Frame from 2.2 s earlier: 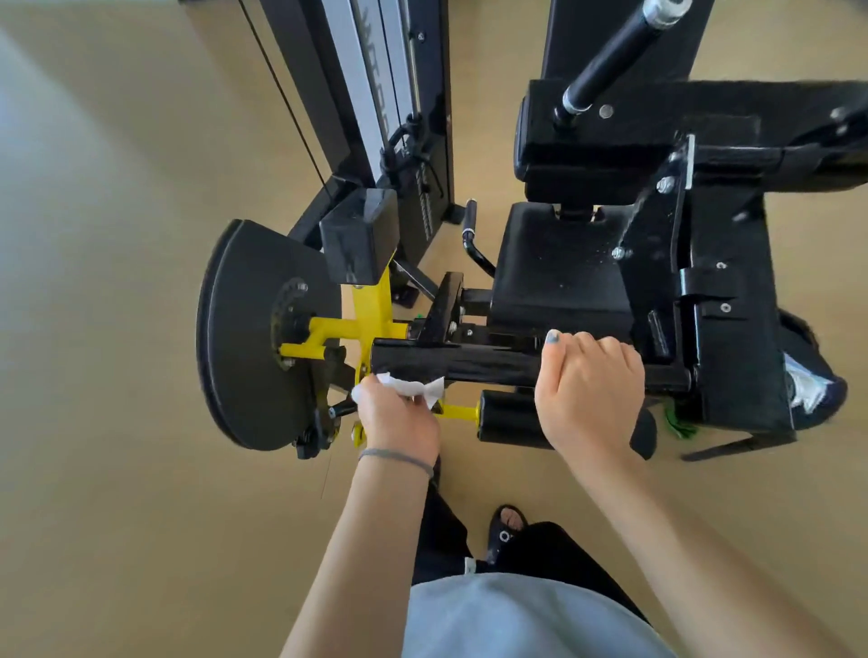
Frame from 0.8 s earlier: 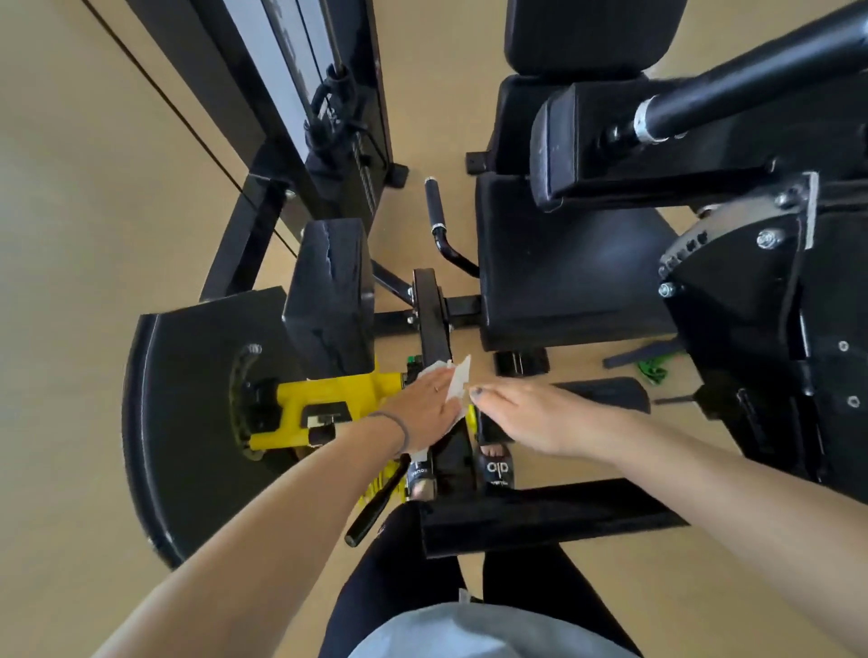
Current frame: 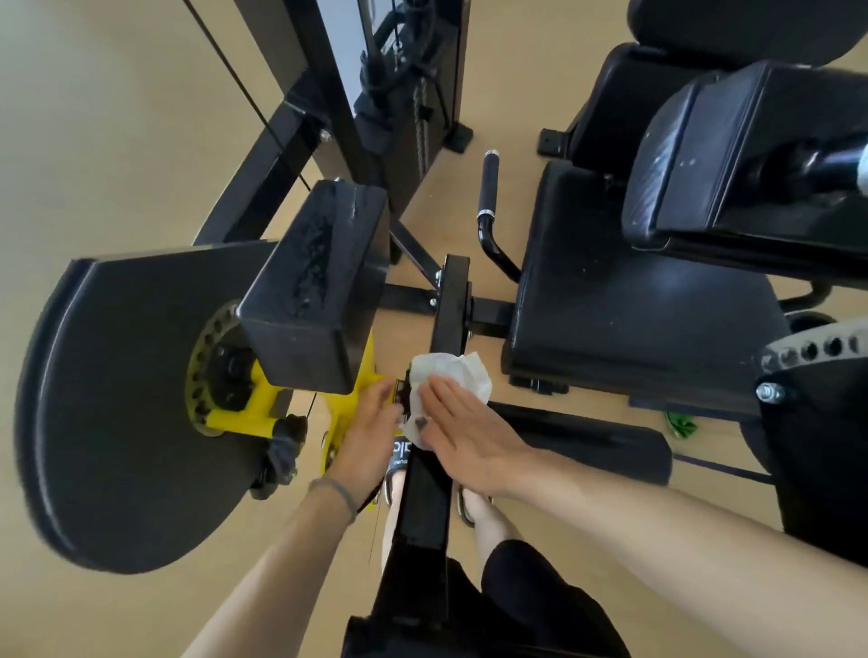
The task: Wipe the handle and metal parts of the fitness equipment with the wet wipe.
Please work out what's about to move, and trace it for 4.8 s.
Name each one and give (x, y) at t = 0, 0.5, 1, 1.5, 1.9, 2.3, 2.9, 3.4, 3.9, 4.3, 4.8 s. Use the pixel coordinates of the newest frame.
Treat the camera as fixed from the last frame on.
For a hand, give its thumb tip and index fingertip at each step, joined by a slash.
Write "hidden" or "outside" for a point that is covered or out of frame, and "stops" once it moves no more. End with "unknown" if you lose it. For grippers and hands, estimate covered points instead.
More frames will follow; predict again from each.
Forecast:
white wet wipe: (448, 385) (455, 305) (457, 265) (454, 309) (461, 290) (460, 305) (467, 308) (441, 370) (422, 457) (373, 337) (309, 272)
left hand: (402, 416)/(407, 385) (419, 360)/(420, 369) (426, 358)/(427, 367) (421, 359)/(422, 370) (421, 359)/(423, 369) (420, 359)/(421, 370) (421, 360)/(422, 371) (408, 406)/(417, 382) (397, 420)/(395, 417) (316, 272)/(285, 266) (226, 264)/(282, 281)
right hand: (427, 416)/(425, 384) (428, 318)/(436, 304) (433, 265)/(443, 269) (428, 325)/(437, 313) (439, 289)/(461, 282) (446, 315)/(452, 313) (453, 323)/(455, 318) (419, 391)/(412, 370) (441, 369)/(381, 416) (429, 225)/(316, 278) (283, 298)/(276, 256)

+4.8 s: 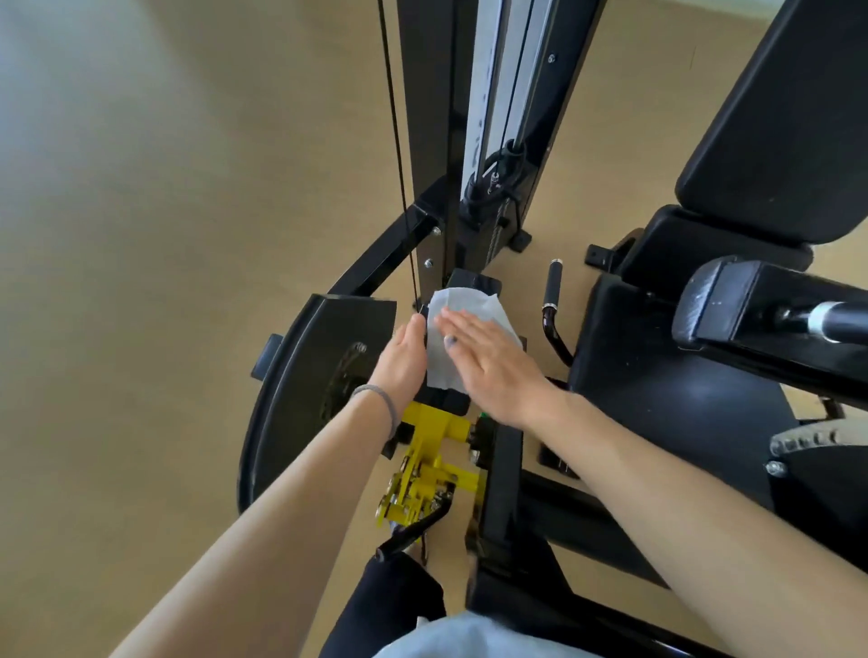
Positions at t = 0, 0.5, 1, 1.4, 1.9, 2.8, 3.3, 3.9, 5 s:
white wet wipe: (464, 326) (456, 321) (467, 302) (454, 281) (464, 342) (485, 276) (493, 277) (489, 355) (437, 379)
left hand: (418, 312)/(437, 329) (412, 307)/(446, 331) (428, 320)/(438, 328) (423, 316)/(433, 322) (423, 319)/(430, 323) (422, 320)/(430, 326) (427, 322)/(428, 327) (428, 321)/(427, 326) (419, 347)/(413, 337)
right hand: (450, 338)/(440, 312) (436, 338)/(435, 309) (442, 320)/(446, 298) (481, 272)/(472, 282) (483, 330)/(485, 335) (476, 273)/(469, 267) (488, 280)/(465, 302) (494, 343)/(466, 349) (451, 429)/(418, 395)

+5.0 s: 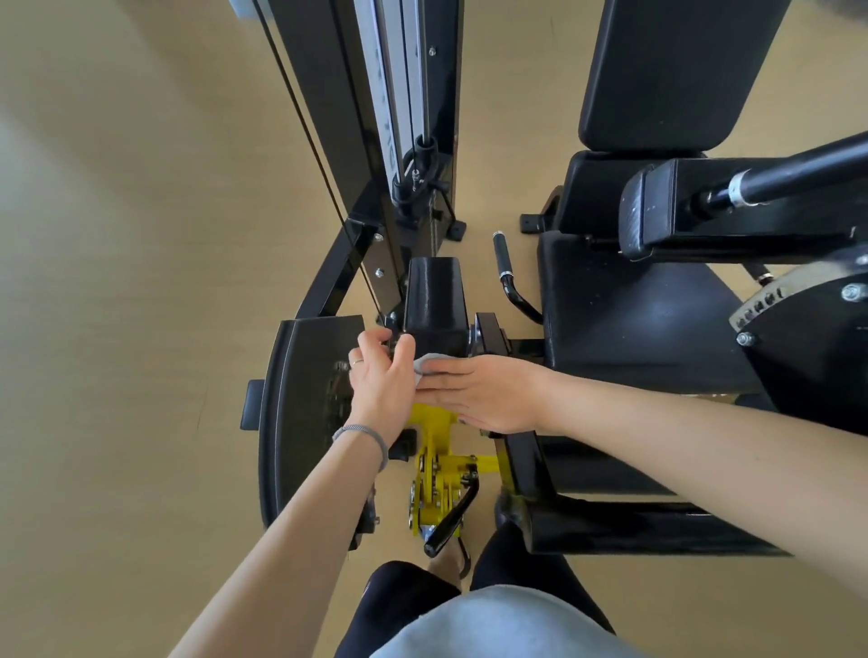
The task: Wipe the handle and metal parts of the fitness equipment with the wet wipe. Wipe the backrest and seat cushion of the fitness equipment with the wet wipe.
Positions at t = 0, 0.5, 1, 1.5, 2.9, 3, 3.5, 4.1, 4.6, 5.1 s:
white wet wipe: (430, 364) (476, 325) (621, 359) (781, 408) outside outside outside outside outside outside
left hand: (405, 335)/(395, 329) (431, 337)/(400, 324) (632, 338)/(592, 325) (772, 379)/(756, 397) outside outside outside outside outside outside
right hand: (459, 405)/(418, 385) (482, 342)/(467, 309) (671, 316)/(596, 335) (853, 373)/(754, 376) outside outside outside outside outside outside

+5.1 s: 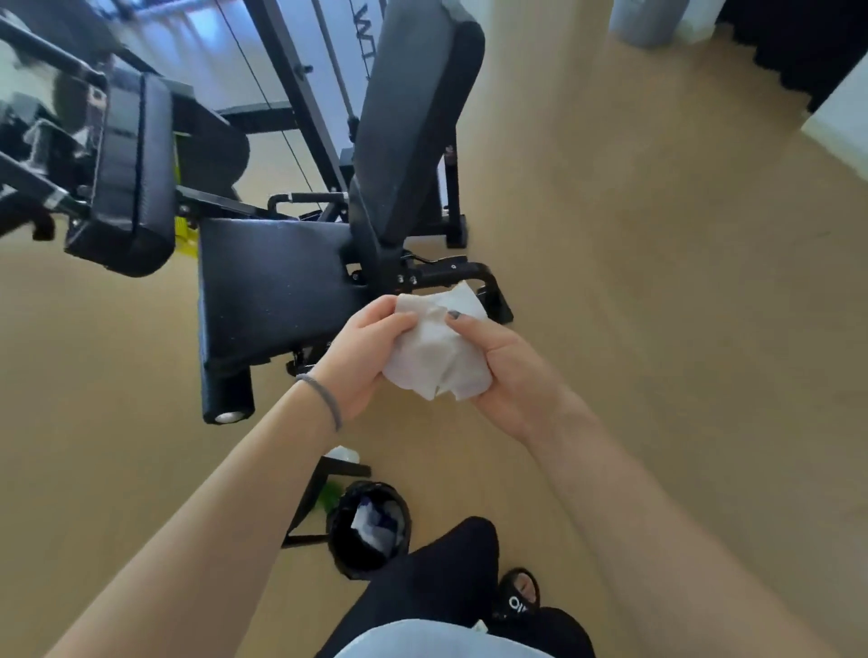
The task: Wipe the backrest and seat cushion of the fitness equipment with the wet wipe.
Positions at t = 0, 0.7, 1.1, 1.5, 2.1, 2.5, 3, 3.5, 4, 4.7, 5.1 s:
white wet wipe: (438, 346) (335, 165) (275, 134) (161, 134) (129, 119) (122, 130) (123, 99) (128, 94) (152, 116) (182, 142) (179, 171)
left hand: (416, 316)/(428, 311) (269, 184)/(284, 186) (160, 187)/(176, 182) outside (36, 173)/(17, 187) (40, 151)/(26, 160) (77, 111)/(78, 131) (76, 114)/(81, 135) (76, 111)/(81, 124) stops
right hand: (451, 314)/(427, 316) (342, 120)/(326, 152) (274, 92)/(258, 126) (152, 109)/(147, 128) (119, 129)/(128, 120) (122, 145)/(126, 134) (124, 110)/(123, 105) (129, 111)/(130, 101) (134, 60)/(135, 103) (179, 97)/(156, 134) (171, 142)/(137, 171)

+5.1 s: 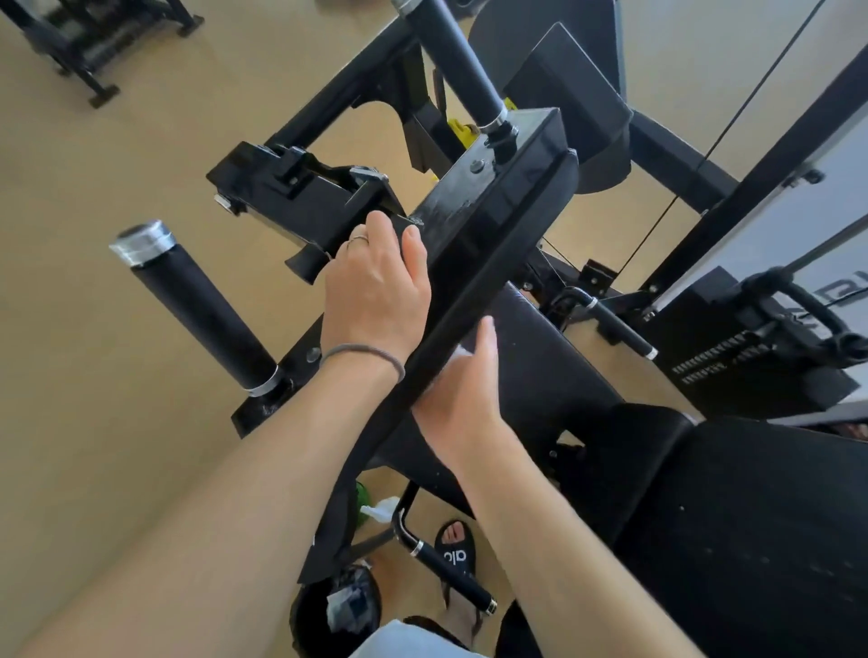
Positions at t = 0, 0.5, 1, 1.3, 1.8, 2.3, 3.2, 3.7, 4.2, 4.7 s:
white wet wipe: (460, 357) (424, 400) (408, 418) (374, 471) (288, 473) (364, 521) outside outside outside outside
left hand: (407, 226)/(394, 251) (354, 386)/(337, 398) (188, 404)/(207, 421) (222, 397)/(242, 415) (225, 400)/(242, 432) (241, 459)/(215, 483) outside outside outside outside
right hand: (491, 312)/(419, 309) (461, 353)/(401, 347) (453, 376)/(390, 365) (313, 454)/(321, 452) (360, 417)/(308, 405) (439, 486)/(370, 488) unknown

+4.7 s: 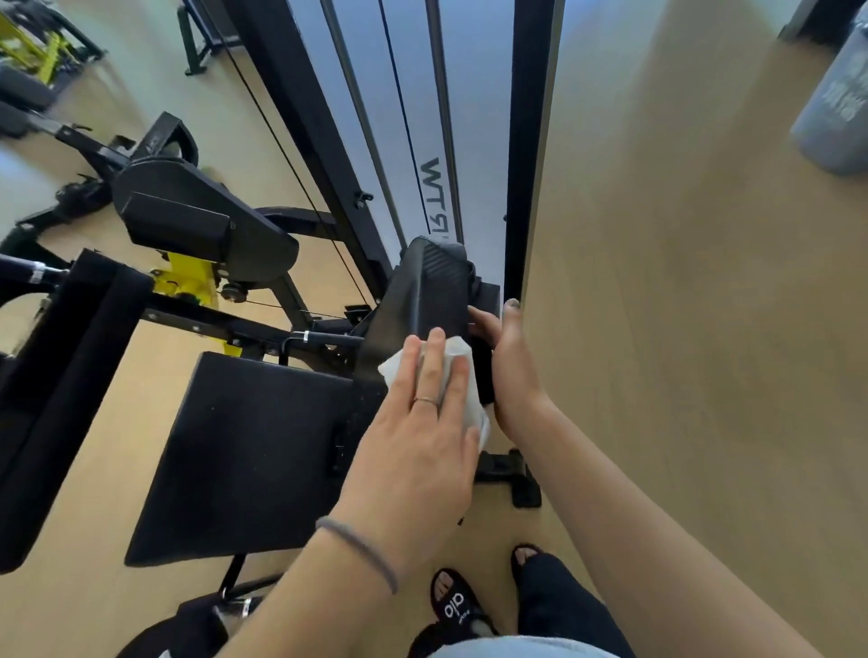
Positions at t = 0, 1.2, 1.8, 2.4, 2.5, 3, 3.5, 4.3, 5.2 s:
white wet wipe: (441, 380) (448, 286) (412, 380) (374, 479) (351, 467) (369, 489) (370, 436) (390, 331) (346, 443)
left hand: (465, 408)/(441, 343) (455, 305)/(438, 253) unknown
right hand: (508, 304)/(457, 311) (462, 225)/(432, 245) (393, 290)/(380, 279) (397, 286)/(378, 301) (398, 288)/(378, 308) (388, 311)/(378, 337) (378, 311)/(378, 344) (377, 271)/(379, 303) (334, 313)/(318, 323)

